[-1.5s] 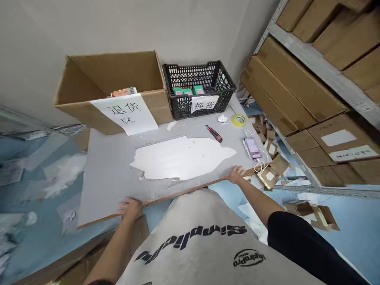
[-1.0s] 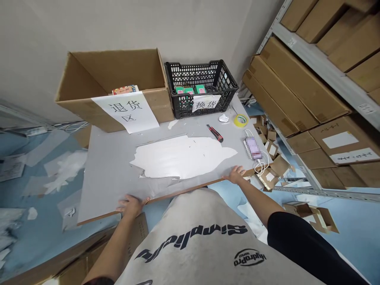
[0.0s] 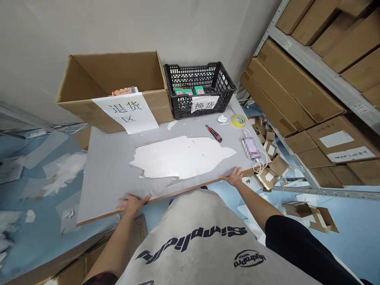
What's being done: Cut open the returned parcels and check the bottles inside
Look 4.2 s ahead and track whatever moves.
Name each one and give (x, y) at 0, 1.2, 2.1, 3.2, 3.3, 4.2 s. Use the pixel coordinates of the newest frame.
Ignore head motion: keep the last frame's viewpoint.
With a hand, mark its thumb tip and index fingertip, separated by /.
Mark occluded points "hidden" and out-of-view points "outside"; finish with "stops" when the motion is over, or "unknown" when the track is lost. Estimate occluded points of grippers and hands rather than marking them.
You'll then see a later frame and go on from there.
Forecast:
right hand: (220, 176)/(238, 167) (220, 174)/(238, 167) (221, 175)/(238, 167) (221, 175)/(238, 167) (221, 174)/(238, 167) (228, 176)/(230, 182)

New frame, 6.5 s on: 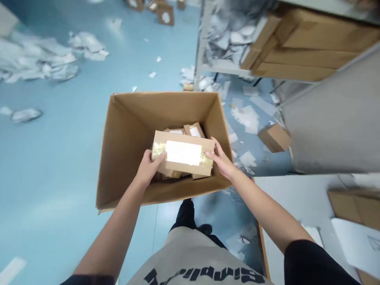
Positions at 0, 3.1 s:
medium taped cardboard parcel: (183, 154) (347, 261)
left hand: (165, 155)/(159, 155) (319, 199)/(307, 199)
right hand: (207, 153)/(211, 138) (313, 222)/(320, 212)

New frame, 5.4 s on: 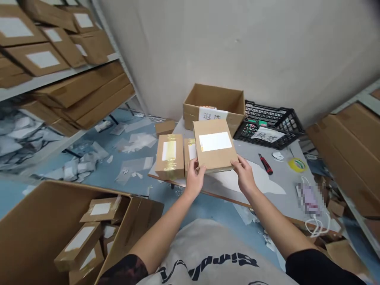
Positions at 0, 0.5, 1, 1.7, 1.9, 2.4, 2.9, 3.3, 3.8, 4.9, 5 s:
small taped cardboard parcel: (214, 145) (239, 162) (237, 164) (242, 163) (246, 162) (253, 165) (248, 164) (254, 158) (251, 165) (249, 166) (247, 163)
left hand: (202, 166)/(199, 160) (229, 172)/(227, 168) (233, 155)/(228, 154) (233, 154)/(232, 155) (241, 161)/(240, 158) (246, 156)/(242, 157) (243, 157)/(239, 155) (242, 147)/(240, 150) (248, 154)/(243, 153) (243, 159)/(240, 158) (243, 159)/(242, 158)

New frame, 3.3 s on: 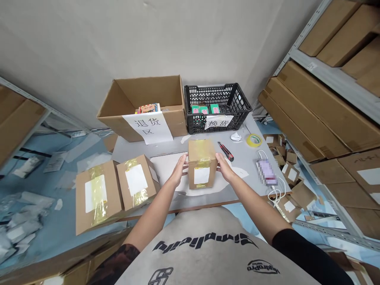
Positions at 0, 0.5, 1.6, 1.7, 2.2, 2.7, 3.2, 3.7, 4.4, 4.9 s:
small taped cardboard parcel: (202, 163) (201, 173) (202, 170) (199, 168) (200, 171) (199, 172) (201, 166) (201, 168) (194, 167) (202, 171)
left hand: (184, 156)/(188, 156) (194, 161)/(192, 157) (193, 166)/(192, 163) (192, 167)/(193, 163) (188, 162)/(189, 163) (183, 164)/(187, 165) (189, 173)/(188, 171) (189, 171)/(190, 169) (187, 170)/(183, 164) (197, 176)/(189, 173)
right hand: (217, 154)/(213, 156) (208, 162)/(209, 159) (210, 166)/(211, 164) (212, 167)/(212, 164) (211, 158)/(212, 160) (213, 162)/(211, 162) (212, 171)/(214, 165) (208, 170)/(214, 161) (205, 165)/(203, 159) (226, 155)/(229, 153)

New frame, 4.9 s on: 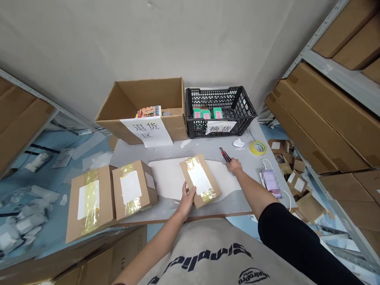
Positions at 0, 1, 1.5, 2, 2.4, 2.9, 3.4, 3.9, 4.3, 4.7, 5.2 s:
small taped cardboard parcel: (199, 180) (198, 188) (195, 189) (196, 188) (197, 188) (200, 188) (202, 188) (202, 189) (204, 188) (203, 188) (206, 190)
red and black utility knife: (226, 156) (193, 184) (183, 183) (186, 184) (187, 187) (202, 195) (219, 203) (229, 209) (232, 209) (238, 213) (251, 214)
left hand: (194, 186)/(187, 181) (179, 185)/(180, 183) (178, 184)/(178, 185) (178, 180)/(180, 181) (178, 180)/(179, 182) (179, 180)/(180, 182) (181, 179)/(181, 182) (182, 179)/(181, 181) (182, 179)/(182, 181) (182, 179)/(182, 181) (200, 188)/(197, 178)
right hand: (227, 163)/(230, 161) (204, 187)/(198, 178) (199, 187)/(190, 177) (199, 188)/(191, 178) (202, 190)/(195, 181) (218, 200)/(209, 190) (234, 212)/(221, 197) (242, 217)/(229, 202) (245, 219)/(232, 204) (249, 223)/(237, 208) (254, 223)/(248, 207)

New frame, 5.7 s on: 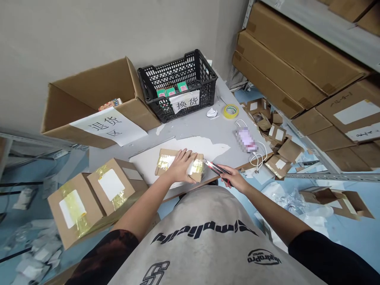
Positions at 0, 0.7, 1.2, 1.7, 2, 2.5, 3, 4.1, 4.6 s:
small taped cardboard parcel: (179, 165) (177, 167) (177, 167) (176, 167) (176, 167) (176, 167) (175, 166) (175, 161) (174, 158)
red and black utility knife: (217, 169) (212, 166) (213, 170) (211, 171) (214, 173) (214, 174) (216, 169) (217, 166) (199, 146)
right hand: (222, 175)/(217, 165) (218, 171)/(213, 162) (219, 175)/(214, 165) (215, 177)/(211, 166) (215, 177)/(210, 167) (217, 179)/(212, 168) (217, 175)/(214, 165) (223, 170)/(217, 161) (201, 149)/(201, 140)

